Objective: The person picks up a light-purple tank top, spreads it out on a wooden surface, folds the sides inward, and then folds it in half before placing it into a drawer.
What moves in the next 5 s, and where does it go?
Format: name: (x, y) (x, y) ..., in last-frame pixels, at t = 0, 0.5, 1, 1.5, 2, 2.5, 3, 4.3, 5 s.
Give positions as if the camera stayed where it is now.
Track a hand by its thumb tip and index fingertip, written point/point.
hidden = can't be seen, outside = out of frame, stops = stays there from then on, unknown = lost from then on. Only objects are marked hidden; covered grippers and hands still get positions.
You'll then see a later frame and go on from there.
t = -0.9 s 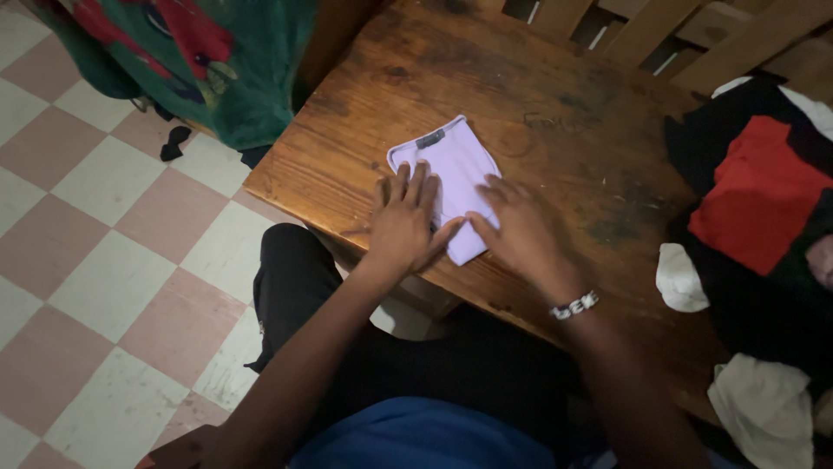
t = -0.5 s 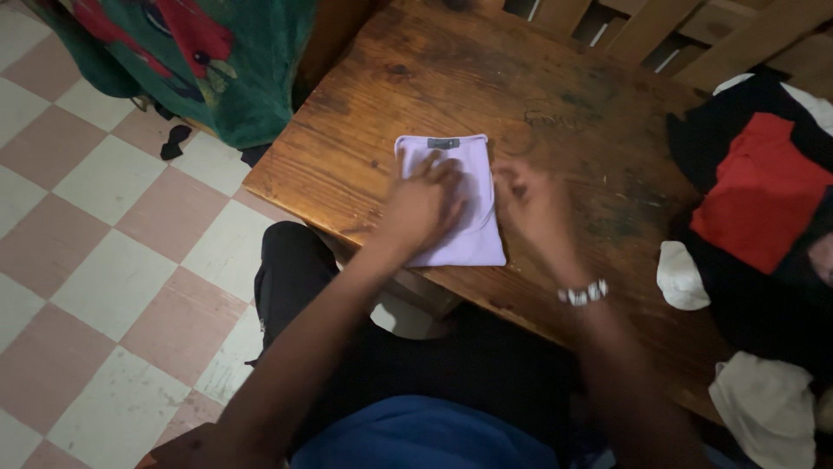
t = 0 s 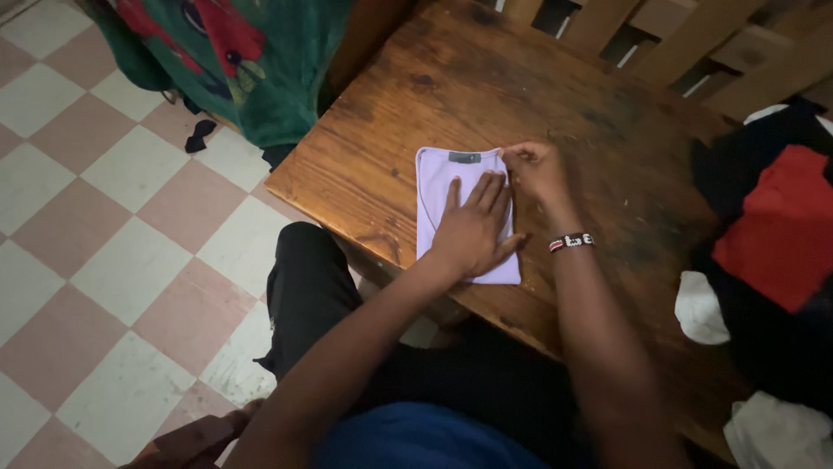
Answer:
light-purple tank top: (467, 218) (467, 214) (471, 210) (475, 208) (473, 210) (473, 210) (475, 212) (469, 264) (483, 130)
left hand: (521, 237)/(503, 184) (494, 211)/(482, 191) (438, 184)/(432, 164) (459, 247)/(452, 230) (449, 245)/(435, 211) (439, 231)/(420, 189) (436, 203)/(423, 191) (396, 228)/(444, 211) (420, 93)/(464, 93)
right hand: (502, 152)/(503, 154) (516, 155)/(517, 150) (503, 218)/(514, 212) (521, 253)/(517, 235) (537, 246)/(511, 225) (525, 239)/(517, 199) (523, 219)/(523, 206) (535, 237)/(496, 213) (541, 108)/(517, 100)

